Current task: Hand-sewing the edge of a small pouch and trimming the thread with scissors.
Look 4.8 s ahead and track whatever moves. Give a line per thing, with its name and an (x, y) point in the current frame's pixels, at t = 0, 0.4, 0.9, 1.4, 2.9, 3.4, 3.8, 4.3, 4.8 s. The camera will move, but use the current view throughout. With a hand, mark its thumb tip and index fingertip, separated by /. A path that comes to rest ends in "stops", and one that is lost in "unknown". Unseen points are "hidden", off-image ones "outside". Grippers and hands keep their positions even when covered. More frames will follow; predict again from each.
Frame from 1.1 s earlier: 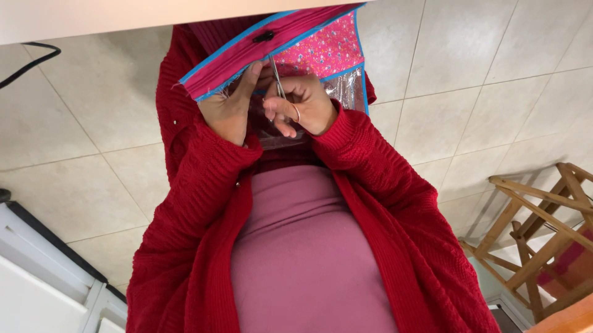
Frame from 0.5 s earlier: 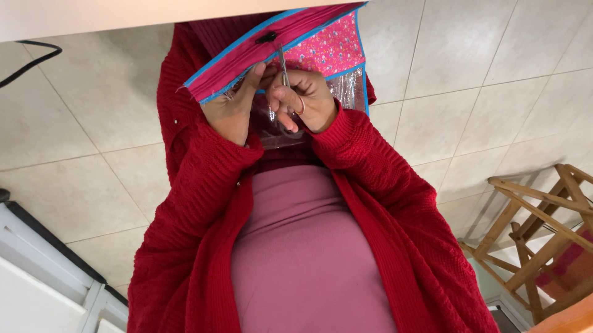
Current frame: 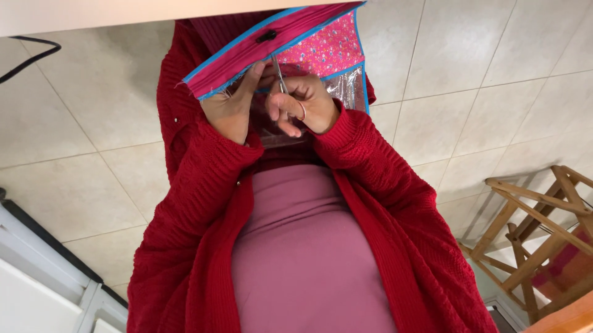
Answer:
pink floral zipper pouch: (292, 61) (290, 60) (286, 60) (285, 69) (280, 70) (278, 66) (276, 70) (279, 69) (270, 77)
small metal scissors: (284, 89) (281, 89) (301, 66) (270, 96) (303, 84) (296, 78) (292, 63) (326, 76) (344, 52)
left hand: (263, 63)/(258, 54) (262, 64)/(258, 56) (260, 67)/(259, 61) (241, 72)/(240, 90) (234, 74)/(233, 64) (246, 53)/(247, 47) (251, 54)/(254, 48) (247, 57)/(249, 53) (231, 63)/(236, 63)
right hand: (272, 96)/(277, 113) (271, 99)/(275, 114) (287, 82)/(291, 97) (253, 107)/(266, 120) (282, 89)/(286, 102) (271, 80)/(280, 89) (272, 45)/(270, 39) (297, 59)/(299, 50) (332, 25)/(329, 31)

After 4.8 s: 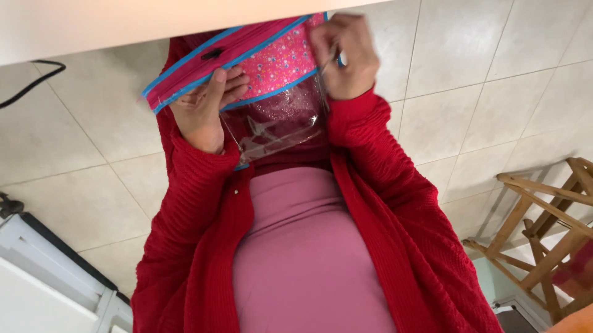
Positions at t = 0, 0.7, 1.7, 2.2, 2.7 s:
pink floral zipper pouch: (263, 83) (297, 98) (340, 211) (356, 251) (370, 235)
small metal scissors: (334, 56) (395, 52) (499, 174) (549, 195) (558, 172)
left hand: (224, 72)/(230, 71) (289, 69)/(290, 67) (264, 228)/(268, 219) (263, 313)/(266, 287) (255, 298)/(254, 288)
right hand: (321, 30)/(318, 36) (359, 53)/(370, 32) (464, 164)/(485, 149) (527, 183)/(550, 174) (535, 160)/(551, 150)

